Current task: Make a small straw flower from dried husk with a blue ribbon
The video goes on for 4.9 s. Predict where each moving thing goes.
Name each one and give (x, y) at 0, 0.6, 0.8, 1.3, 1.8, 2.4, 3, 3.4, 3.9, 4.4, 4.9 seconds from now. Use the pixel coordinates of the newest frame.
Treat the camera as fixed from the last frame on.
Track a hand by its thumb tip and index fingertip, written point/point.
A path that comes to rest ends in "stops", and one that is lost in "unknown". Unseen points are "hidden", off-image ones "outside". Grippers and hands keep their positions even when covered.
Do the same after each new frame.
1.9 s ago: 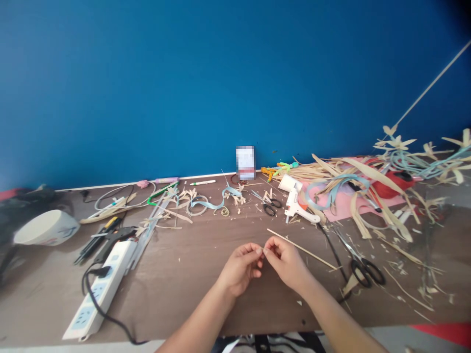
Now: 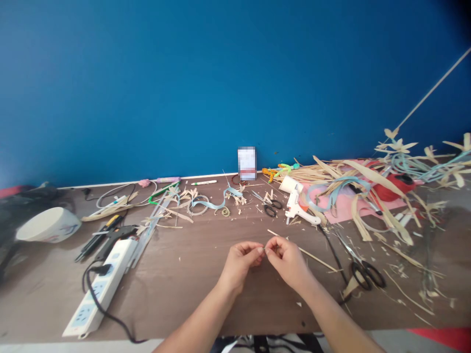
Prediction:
left hand: (263, 248)/(264, 248) (262, 251)/(262, 255) (262, 250)/(261, 256) (265, 252)/(264, 259) (263, 250)/(262, 257) (260, 249)/(259, 256) (259, 251)/(263, 245) (262, 247)/(263, 247) (262, 248)/(260, 247) (264, 249)/(267, 248) (265, 252)/(268, 251)
right hand: (267, 249)/(268, 254) (273, 245)/(273, 250) (274, 249)/(268, 241) (268, 251)/(264, 255) (268, 250)/(265, 252) (272, 246)/(269, 252) (270, 248)/(266, 253) (269, 249)/(264, 254) (264, 252)/(264, 260) stops

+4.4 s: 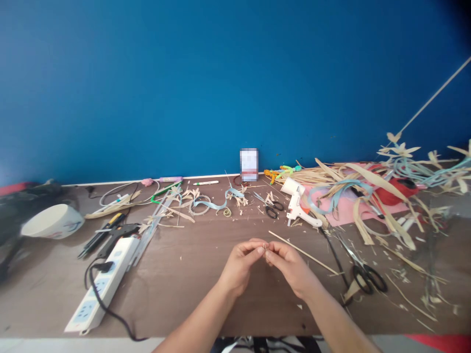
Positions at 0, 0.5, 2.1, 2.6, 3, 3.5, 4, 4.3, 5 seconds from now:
thin dried husk strip: (266, 249) (265, 252) (263, 249) (264, 247) (265, 245) (266, 243) (264, 236) (265, 237) (268, 244)
left hand: (265, 250)/(268, 248) (267, 253)/(269, 252) (264, 253)/(268, 256) (328, 312)/(316, 254) outside/(326, 285) (261, 237)/(267, 241) (266, 235)/(266, 238) (267, 238)/(268, 238) (270, 243)/(270, 245)
right hand: (265, 251)/(268, 261) (264, 254)/(268, 263) (268, 247)/(268, 252) (239, 245)/(236, 242) (228, 286)/(233, 263) (266, 237)/(269, 242) (266, 230)/(266, 234) (265, 243)/(266, 249) (266, 252)/(275, 254)

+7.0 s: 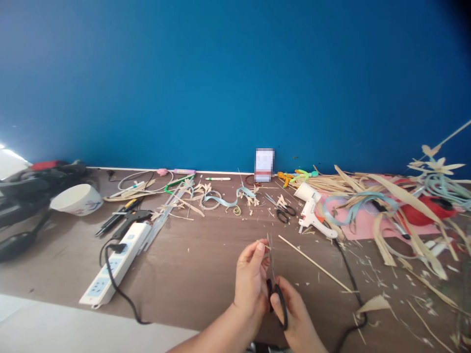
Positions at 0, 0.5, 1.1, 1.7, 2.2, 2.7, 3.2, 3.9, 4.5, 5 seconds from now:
thin dried husk strip: (266, 247) (267, 248) (265, 246) (257, 233) (265, 219) (268, 225) (267, 228) (270, 226) (265, 224) (263, 220)
large black-handled scissors: (274, 286) (275, 286) (273, 283) (345, 283) (364, 275) (360, 275) stops
left hand: (262, 244)/(262, 243) (263, 247)/(264, 245) (263, 244)/(261, 245) (260, 233)/(259, 234) (268, 218)/(266, 221) (268, 225)/(271, 229) (271, 229)/(270, 235) (271, 228)/(270, 232) (268, 226)/(267, 231) (265, 222)/(266, 225)
right hand: (272, 293)/(273, 301) (272, 291)/(271, 297) (269, 288)/(269, 297) (333, 283)/(345, 290) (370, 284)/(384, 292) (271, 226)/(267, 221) (267, 225)/(265, 228) (269, 222)/(274, 227) (265, 221)/(265, 224) (280, 209)/(278, 206)

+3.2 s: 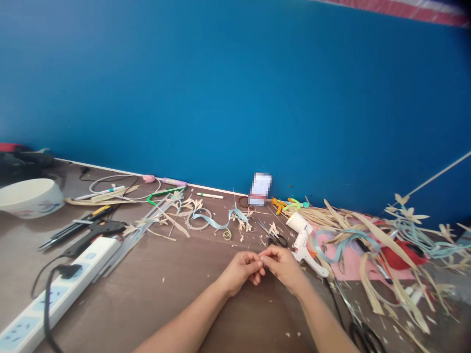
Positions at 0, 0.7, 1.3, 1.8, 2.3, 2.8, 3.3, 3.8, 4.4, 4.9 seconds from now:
thin dried husk strip: (261, 260) (264, 257) (259, 255) (257, 250) (258, 249) (257, 250) (255, 248) (254, 252) (251, 250) hidden
small dried husk petal: hidden hidden hidden hidden hidden (274, 230) (260, 240) (256, 244) stops
left hand: (266, 261)/(264, 268) (266, 261)/(263, 265) (263, 258)/(261, 263) (259, 252)/(259, 255) (260, 252)/(259, 253) (260, 251)/(258, 254) (257, 250)/(257, 251) (257, 250)/(256, 244) stops
right hand: (261, 257)/(258, 259) (263, 252)/(268, 259) (260, 251)/(258, 254) (275, 238)/(272, 234) (280, 234)/(278, 239) (276, 237)/(274, 238) (258, 245)/(258, 250) (255, 248)/(255, 251) (254, 246)/(254, 250) (255, 246)/(257, 253)

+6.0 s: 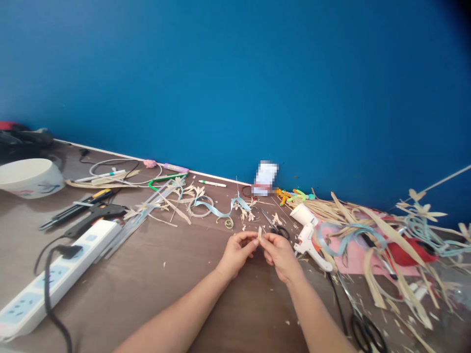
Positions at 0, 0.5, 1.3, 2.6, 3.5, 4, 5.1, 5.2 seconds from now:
left hand: (259, 241)/(259, 236) (259, 240)/(259, 241) (257, 239)/(256, 239) (262, 243)/(258, 244) stops

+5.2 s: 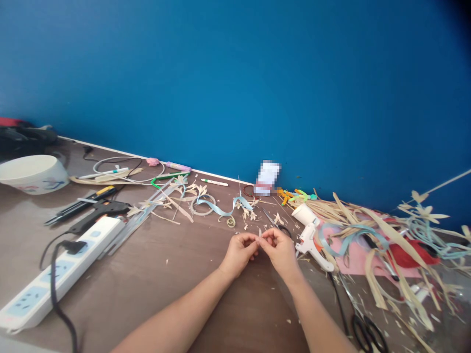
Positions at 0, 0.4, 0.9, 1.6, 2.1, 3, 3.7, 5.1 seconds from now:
small dried husk petal: (260, 234) (260, 234) (262, 235) (264, 238) (264, 239) hidden hidden (264, 246)
white hot glue gun: (309, 244) (309, 244) (309, 244) (309, 244) (309, 244) (350, 251) (445, 297) (304, 283)
small white paper cup: (304, 215) (304, 215) (304, 215) (304, 215) (304, 215) (310, 216) (322, 219) (311, 223)
left hand: (263, 240)/(262, 243) (263, 240)/(262, 242) (265, 242)/(264, 245) (266, 244)/(263, 245) (264, 243)/(262, 244) (300, 213)/(301, 216) (316, 227)/(317, 230) (268, 254)/(265, 254)
right hand: (259, 238)/(263, 241) (260, 240)/(261, 236) (261, 238)/(261, 239) (262, 239)/(266, 241) (297, 245)/(296, 231) (326, 259)/(323, 247) (363, 283)/(360, 276) (294, 285)/(287, 286)

